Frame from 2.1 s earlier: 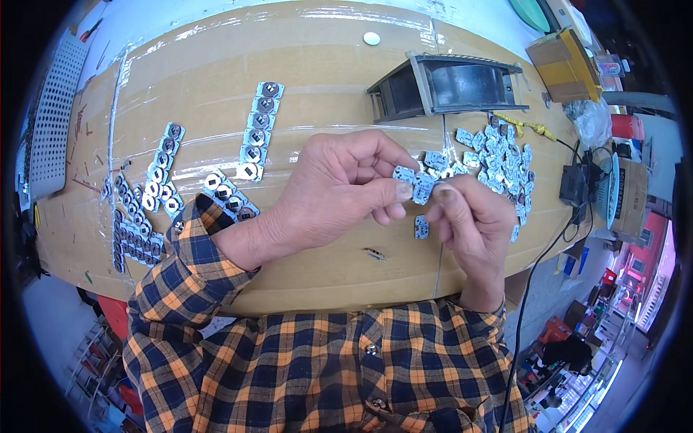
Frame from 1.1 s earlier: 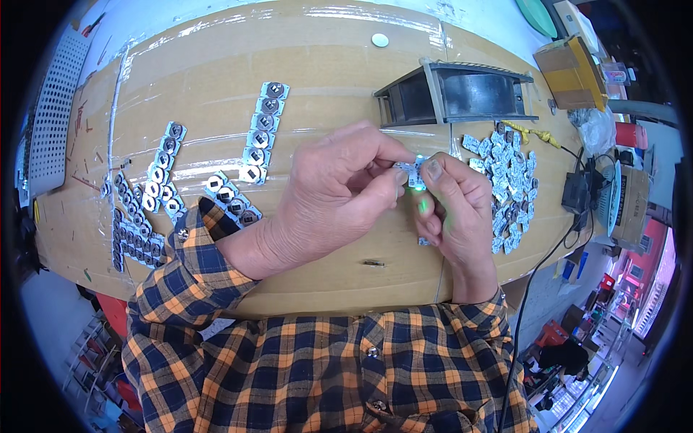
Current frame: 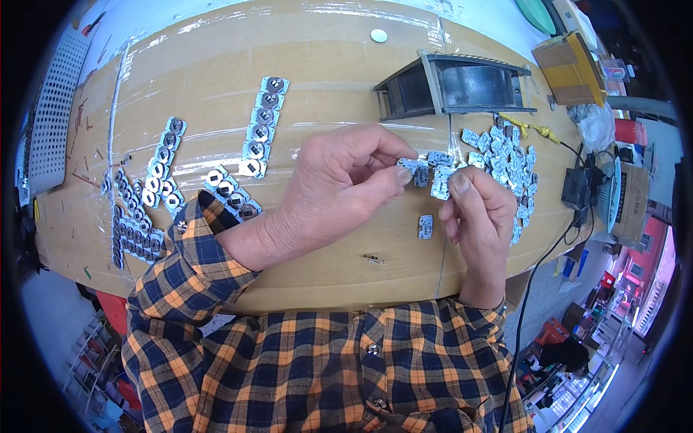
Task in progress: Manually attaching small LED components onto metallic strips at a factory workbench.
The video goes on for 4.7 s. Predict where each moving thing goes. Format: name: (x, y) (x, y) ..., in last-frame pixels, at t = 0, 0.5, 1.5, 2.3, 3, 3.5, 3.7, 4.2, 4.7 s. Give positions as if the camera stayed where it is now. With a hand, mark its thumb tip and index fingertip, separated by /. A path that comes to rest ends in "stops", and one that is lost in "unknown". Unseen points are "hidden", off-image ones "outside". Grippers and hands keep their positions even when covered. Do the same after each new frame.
short blue circuit board piece: (409, 167) (413, 180) (418, 179) (420, 176) hidden hidden hidden hidden hidden
blue circuit board strip: (263, 126) (263, 126) (263, 126) (263, 126) (263, 126) (331, 131) (358, 135) (383, 188) (383, 198)
silver coin cell battery: hidden hidden hidden hidden hidden (439, 181) (474, 172) (436, 187) hidden
left hand: (400, 174)/(408, 159) (401, 186)/(415, 171) (409, 170)/(417, 164) (409, 167)/(414, 166) (419, 205)/(411, 186) (284, 109)/(271, 97) (322, 128)/(327, 115) (394, 194)/(386, 187) (392, 207)/(390, 195)
right hand: (461, 174)/(448, 202) (448, 169)/(437, 201) (438, 177)/(422, 199) (438, 159)/(417, 194) (489, 162)/(470, 180) (449, 177)/(417, 180) (483, 173)/(455, 172) (446, 186)/(426, 205) (413, 206)/(411, 217)

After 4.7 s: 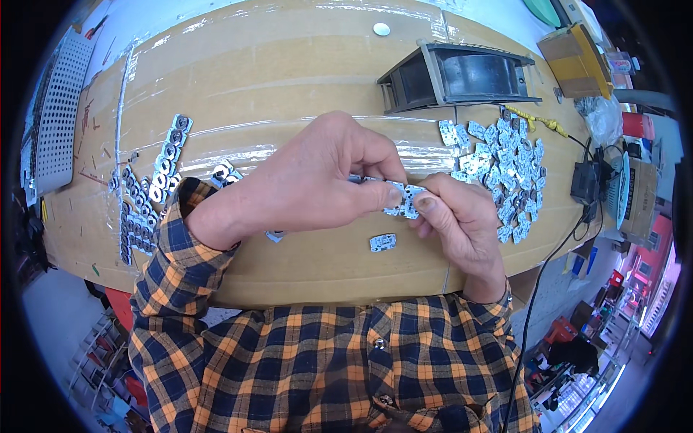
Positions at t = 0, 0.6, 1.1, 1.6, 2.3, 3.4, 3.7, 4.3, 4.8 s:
blue circuit board strip: (388, 192) (390, 163) (401, 160) (403, 157) (390, 176) (396, 169) (410, 168) (398, 160) (393, 174)
left hand: (396, 200)/(395, 188) (387, 168)/(404, 153) (385, 162)/(405, 151) (388, 165)/(406, 150) (388, 186)/(399, 177) (399, 170)/(409, 160) (394, 166)/(408, 160) (390, 165)/(408, 155) (396, 179)/(420, 169)
right hand: (418, 199)/(416, 210) (441, 153)/(432, 185) (438, 151)/(429, 184) (443, 155)/(439, 179) (446, 176)/(436, 199) (447, 158)/(438, 186) (439, 161)/(433, 193) (445, 158)/(435, 188) (460, 170)/(466, 187)

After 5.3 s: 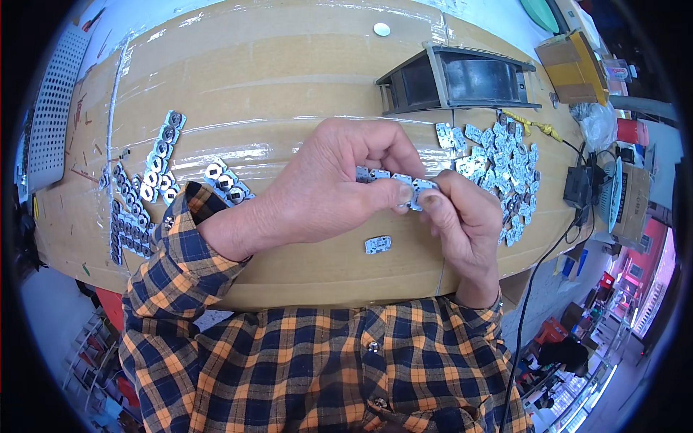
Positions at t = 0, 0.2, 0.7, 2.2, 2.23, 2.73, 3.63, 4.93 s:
blue circuit board strip: (394, 184) (402, 184) (406, 165) (404, 163) (404, 168) (410, 173) (417, 169) (421, 172)
left hand: (414, 188)/(416, 175) (420, 185)/(416, 176) (397, 170)/(409, 158) (403, 168)/(424, 157) (404, 172)/(424, 163) (408, 178)/(426, 167) (409, 175)/(420, 156) (404, 171)/(420, 155)
right hand: (429, 189)/(424, 201) (443, 181)/(435, 206) (446, 163)/(438, 194) (452, 175)/(441, 191) (451, 175)/(441, 191) (447, 184)/(438, 196) (449, 163)/(444, 196) (455, 181)/(443, 189)

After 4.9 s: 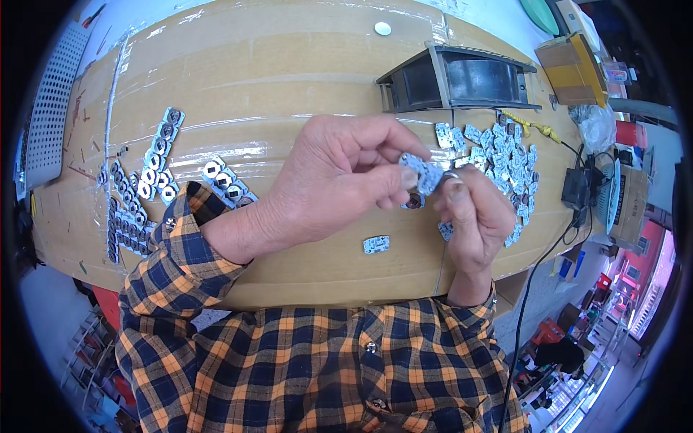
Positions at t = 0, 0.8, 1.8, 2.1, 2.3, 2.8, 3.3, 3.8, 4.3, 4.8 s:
blue circuit board strip: (421, 172) (420, 179) (414, 162) (415, 172) (412, 164) (422, 186) (428, 197) (432, 180) hidden hidden
blue circuit board strip: (227, 182) (227, 182) (227, 182) (227, 182) (227, 182) (227, 182) (227, 182) (227, 182) (227, 182) (264, 216)
left hand: (404, 171)/(420, 155) (406, 180)/(420, 167) (400, 167)/(418, 155) (403, 178)/(420, 167) (401, 164)/(415, 152) (416, 185)/(428, 166) (423, 192)/(435, 181) (426, 190)/(426, 180) (287, 124)/(283, 99) (247, 209)/(257, 192)
right hand: (455, 181)/(443, 189) (442, 182)/(432, 195) (441, 167)/(432, 195) (447, 168)/(435, 195) (424, 183)/(427, 192) (446, 184)/(432, 202) (449, 177)/(429, 215) (454, 165)/(439, 193) (401, 208)/(411, 210) (421, 154)/(431, 152)

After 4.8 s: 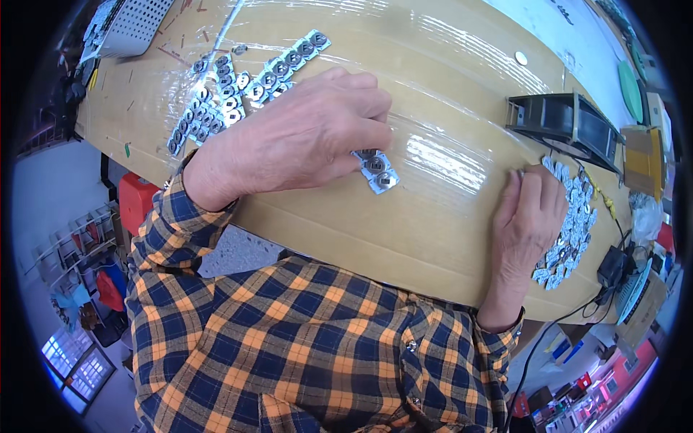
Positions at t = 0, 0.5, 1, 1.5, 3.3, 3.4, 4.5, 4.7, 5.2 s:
blue circuit board strip: (375, 166) (476, 204) (478, 200) (469, 135) (505, 195) (504, 194) (485, 163) (484, 176) (483, 197)
silver coin cell battery: hidden (504, 208) (511, 212) (495, 216) hidden hidden hidden (517, 202) hidden
left hand: (357, 154)/(379, 141) (462, 198)/(447, 206) (492, 205)/(487, 206) (462, 138)/(479, 120) (480, 190)/(503, 180) (480, 191)/(505, 181) (486, 173)/(504, 168) (490, 184)/(503, 179) (497, 206)/(494, 198)
right hand: (514, 174)/(523, 176) (514, 209)/(492, 215) (519, 209)/(497, 222) (502, 216)/(481, 226) (532, 193)/(513, 212) (532, 193)/(512, 212) (508, 197)/(506, 197) (514, 204)/(513, 204) (507, 212)/(497, 227)

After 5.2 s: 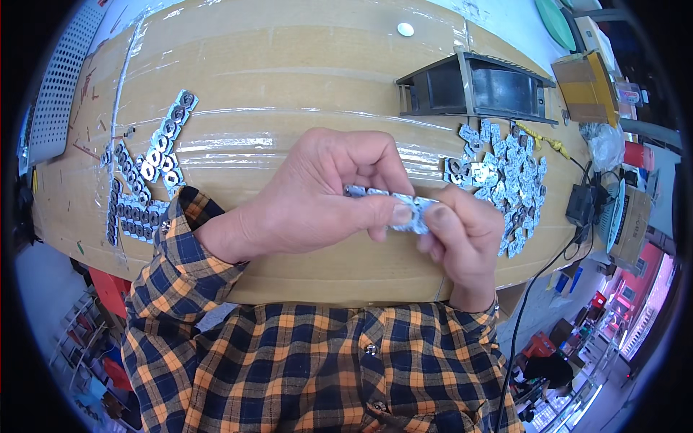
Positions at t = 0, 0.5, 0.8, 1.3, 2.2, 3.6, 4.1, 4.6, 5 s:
blue circuit board strip: (392, 206) (400, 195) (386, 184) (382, 191) (395, 196) (394, 169) (390, 169) (396, 180) (398, 184)
left hand: (408, 213)/(404, 203) (396, 198)/(409, 186) (391, 190)/(403, 181) (389, 190)/(412, 185) (411, 195)/(420, 182) (388, 176)/(403, 158) (398, 186)/(413, 173) (398, 181)/(418, 173) (404, 191)/(428, 180)
right hand: (427, 211)/(424, 227) (443, 184)/(428, 215) (442, 184)/(428, 215) (436, 196)/(436, 203) (428, 205)/(426, 219) (447, 169)/(440, 197) (441, 180)/(430, 202) (439, 191)/(428, 199) (413, 197)/(421, 198)

